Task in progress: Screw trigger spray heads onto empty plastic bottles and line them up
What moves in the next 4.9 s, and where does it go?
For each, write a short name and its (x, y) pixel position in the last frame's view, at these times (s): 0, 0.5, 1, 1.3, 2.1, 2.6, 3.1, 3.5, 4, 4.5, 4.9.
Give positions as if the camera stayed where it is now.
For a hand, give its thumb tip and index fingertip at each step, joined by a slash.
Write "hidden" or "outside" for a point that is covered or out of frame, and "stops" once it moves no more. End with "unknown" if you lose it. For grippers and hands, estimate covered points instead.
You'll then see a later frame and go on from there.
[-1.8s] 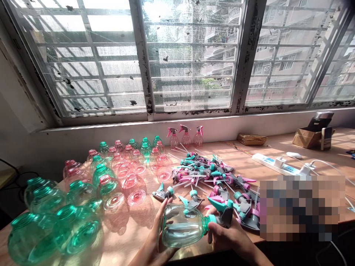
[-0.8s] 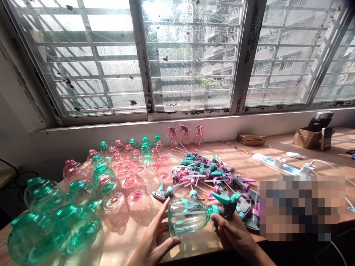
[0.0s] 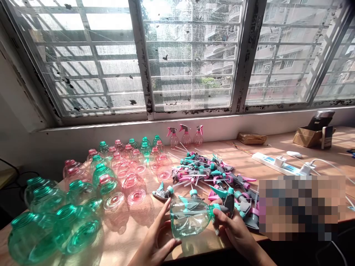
left hand: (176, 239)/(169, 200) (176, 242)/(169, 200) (175, 237)/(168, 198) (173, 237)/(170, 199) (175, 242)/(170, 203) (175, 237)/(170, 201) (175, 239)/(169, 201) (174, 242)/(168, 200) (174, 244)/(167, 200) (177, 248)/(166, 200) (176, 241)/(169, 200)
right hand: (214, 209)/(211, 211) (212, 212)/(212, 212) (212, 211)/(211, 212) (211, 211)/(210, 213) (212, 212)/(212, 215) (211, 211)/(209, 212) (211, 211)/(209, 210) (211, 211)/(209, 212) (211, 211)/(212, 226) (212, 212)/(211, 213) (212, 213)/(212, 215)

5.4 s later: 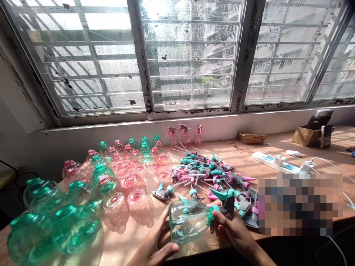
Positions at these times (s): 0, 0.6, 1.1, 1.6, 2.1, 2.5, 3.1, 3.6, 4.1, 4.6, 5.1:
right hand: (212, 211)/(211, 213) (214, 210)/(210, 209) (212, 210)/(209, 208) (213, 210)/(207, 208) (213, 209)/(209, 208) (214, 208)/(210, 210) (212, 211)/(213, 228) (212, 210)/(209, 216) (212, 211)/(209, 219) (212, 210)/(214, 227) (211, 211)/(209, 217)

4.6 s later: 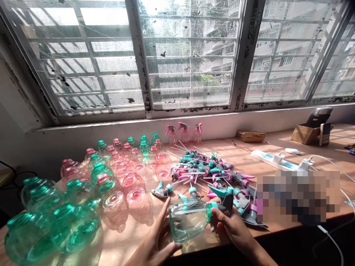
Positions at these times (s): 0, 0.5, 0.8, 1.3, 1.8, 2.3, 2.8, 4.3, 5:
right hand: (211, 208)/(213, 225) (210, 209)/(208, 215) (209, 209)/(210, 224) (209, 210)/(209, 224) (211, 210)/(211, 223) (209, 210)/(210, 225) (209, 211)/(209, 222) (209, 211)/(209, 214) (210, 210)/(209, 211)

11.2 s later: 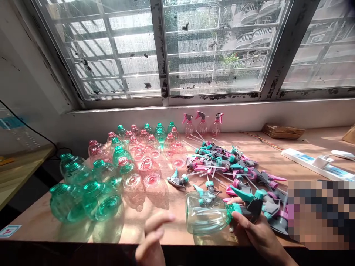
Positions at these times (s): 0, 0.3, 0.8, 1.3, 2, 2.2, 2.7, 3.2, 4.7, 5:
translucent green plastic bottle: (207, 214) (203, 226) (202, 215) (203, 210) (205, 211) (203, 210) (202, 211) (203, 211) (205, 216) (204, 213)

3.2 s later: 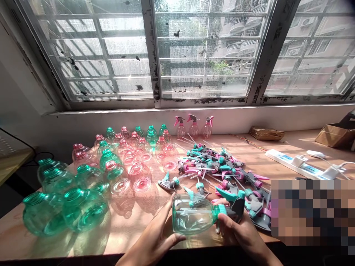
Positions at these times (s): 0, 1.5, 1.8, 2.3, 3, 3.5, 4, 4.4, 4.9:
left hand: (180, 233)/(175, 194) (181, 244)/(173, 195) (178, 235)/(174, 196) (181, 238)/(178, 197) (178, 234)/(173, 194) (182, 241)/(173, 193) (181, 240)/(174, 194) (181, 238)/(173, 193) (179, 236)/(173, 193)
right hand: (218, 213)/(215, 206) (220, 213)/(216, 207) (220, 213)/(215, 206) (220, 213)/(215, 206) (219, 213)/(216, 207) (219, 215)/(218, 222) (219, 212)/(215, 207) stops

